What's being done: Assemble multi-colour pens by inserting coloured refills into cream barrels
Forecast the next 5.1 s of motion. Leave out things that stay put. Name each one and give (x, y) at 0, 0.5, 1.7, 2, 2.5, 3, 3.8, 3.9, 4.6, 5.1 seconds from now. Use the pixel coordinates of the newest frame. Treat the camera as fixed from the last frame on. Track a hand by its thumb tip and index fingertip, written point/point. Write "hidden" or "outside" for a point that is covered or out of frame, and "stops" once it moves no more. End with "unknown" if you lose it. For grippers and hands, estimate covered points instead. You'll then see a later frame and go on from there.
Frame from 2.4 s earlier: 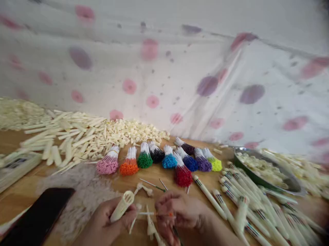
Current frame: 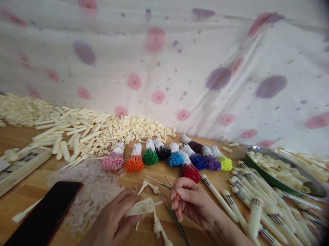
cream slotted pen barrel: (140, 208) (140, 208) (142, 208) (142, 211) (141, 206) (127, 193) (131, 203) (132, 203) (135, 207) (138, 211)
orange-tipped refill: (161, 202) (150, 206) (146, 210) (146, 212) (145, 207) (130, 192) (133, 203) (134, 203) hidden hidden
green-tipped refill: hidden hidden hidden hidden hidden hidden hidden (151, 157) (167, 208) (164, 217)
left hand: (137, 212)/(145, 205) (138, 210)/(145, 203) (135, 209)/(144, 196) (133, 211)/(145, 199) (131, 208)/(143, 195) (127, 197)/(133, 189) (133, 206)/(138, 198) (132, 206)/(138, 198) (124, 206)/(138, 191) (125, 209)/(141, 196)
right hand: (178, 190)/(175, 195) (153, 201)/(152, 210) (155, 208)/(148, 211) (152, 210)/(150, 216) (154, 212)/(148, 212) (162, 158)/(161, 161) unknown

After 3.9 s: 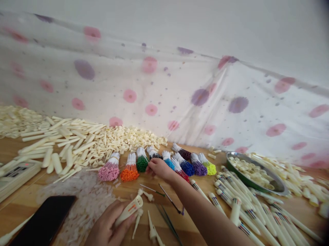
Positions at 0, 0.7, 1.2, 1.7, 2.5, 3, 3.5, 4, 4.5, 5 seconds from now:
cream slotted pen barrel: (130, 211) (133, 214) (136, 218) (138, 220) (133, 217) (135, 217) (137, 217) (138, 217) (132, 205) (133, 206)
green-tipped refill: (145, 166) (162, 210) (160, 219) (158, 221) (143, 217) (138, 220) (140, 220) (141, 218) (134, 205) (134, 205)
left hand: (130, 213)/(136, 206) (122, 215)/(136, 198) (123, 218)/(139, 203) (126, 217)/(141, 206) (121, 216)/(138, 201) (123, 216)/(139, 201) (126, 216)/(142, 202) (125, 217)/(141, 200) (128, 210)/(135, 195) (128, 214)/(134, 195)
right hand: (142, 164)/(142, 164) (179, 216)/(192, 228) (174, 218)/(183, 228) (171, 220)/(181, 229) (152, 220)/(147, 222) (151, 222)/(142, 224) (149, 220)/(141, 231) (143, 222)/(139, 230) (161, 169)/(161, 169) (153, 159)/(154, 155)

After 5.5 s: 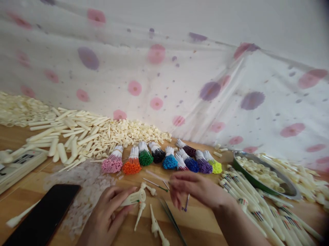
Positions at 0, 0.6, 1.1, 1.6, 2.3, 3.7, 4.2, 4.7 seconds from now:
cream slotted pen barrel: (133, 199) (140, 209) (142, 215) (143, 216) (141, 212) (140, 210) (139, 209) (142, 217)
black-tipped refill: (160, 178) (165, 214) (164, 218) (163, 220) (155, 216) (143, 210) hidden hidden
teal metal tweezers: (173, 220) (173, 220) (173, 220) (173, 220) hidden hidden (170, 211) (181, 195)
left hand: (126, 204)/(136, 189) (134, 211)/(142, 198) (135, 216)/(146, 202) (135, 217)/(147, 203) (134, 215)/(145, 199) (137, 215)/(147, 202) (134, 215)/(145, 199) (135, 222)/(142, 208)
right hand: (169, 179)/(175, 195) (176, 212)/(188, 224) (174, 218)/(186, 228) (175, 219)/(187, 229) (165, 202)/(160, 226) (159, 207)/(153, 212) (172, 220)/(173, 214) (182, 199)/(175, 194)

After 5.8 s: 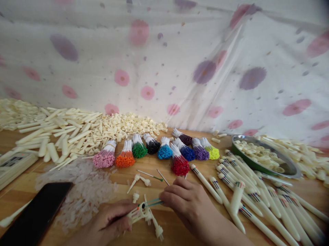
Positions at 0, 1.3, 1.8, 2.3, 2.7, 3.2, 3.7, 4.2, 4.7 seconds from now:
cream slotted pen barrel: (135, 215) (133, 209) (131, 208) (132, 212) (132, 212) (134, 215) (124, 208) (124, 208) (129, 207)
teal metal tweezers: (156, 202) (155, 204) (153, 206) (155, 213) (154, 213) (153, 214) (168, 192) stops
left hand: (132, 219)/(143, 209) (131, 212)/(144, 198) (130, 211)/(137, 197) (130, 214)/(139, 204) (130, 215)/(138, 205) (133, 217)/(141, 206) (125, 209)/(125, 203) (119, 207)/(121, 207) (129, 207)/(131, 205)
right hand: (167, 199)/(160, 203) (168, 202)/(161, 211) (170, 213)/(158, 207) (171, 214)/(159, 210) (168, 214)/(157, 211) (167, 215)/(156, 213) (169, 194)/(166, 196) (162, 213)/(157, 209) (154, 226)/(145, 215)

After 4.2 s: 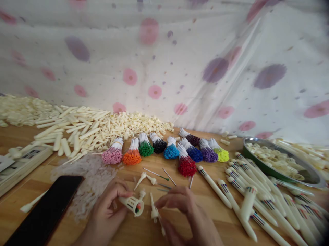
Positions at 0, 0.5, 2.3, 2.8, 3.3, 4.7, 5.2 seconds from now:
cream slotted pen barrel: (132, 204) (137, 204) hidden hidden (137, 182) (148, 167) (156, 177)
light blue-tipped refill: hidden hidden hidden (173, 153) (171, 153) (181, 169) (174, 180)
left hand: (127, 202)/(129, 202) (136, 203)/(139, 202) unknown
right hand: (169, 212)/(165, 207) (161, 223)/(153, 212) (169, 146)/(169, 146) (169, 150)/(172, 147) (168, 158)/(170, 157) (201, 171)/(197, 176) (186, 181)/(184, 187)

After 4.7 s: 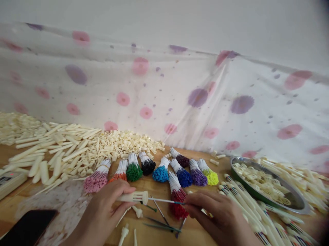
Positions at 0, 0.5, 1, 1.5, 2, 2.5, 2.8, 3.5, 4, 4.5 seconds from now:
cream slotted pen barrel: (133, 197) (140, 210) (140, 209) (140, 211) (143, 217) (144, 221) (146, 231) (144, 226) (141, 223) (144, 223)
light blue-tipped refill: (166, 201) (158, 214) (155, 213) (153, 213) (148, 218) (149, 220) (152, 230) (150, 226) hidden hidden
left hand: (128, 199)/(133, 195) (138, 209)/(141, 207) (138, 206)/(141, 206) (139, 208)/(141, 208) (143, 216)/(144, 213) (140, 224)/(145, 219) (145, 241)/(146, 232) (144, 237)/(148, 228) (140, 225)/(142, 222) (143, 224)/(145, 222)
right hand: (185, 204)/(182, 209) (171, 217)/(169, 223) (163, 210)/(159, 225) (160, 213)/(157, 226) (161, 221)/(155, 221) (165, 228)/(156, 231) (171, 234)/(161, 234) (171, 236)/(162, 230) (164, 235)/(155, 231) (164, 229)/(153, 235)

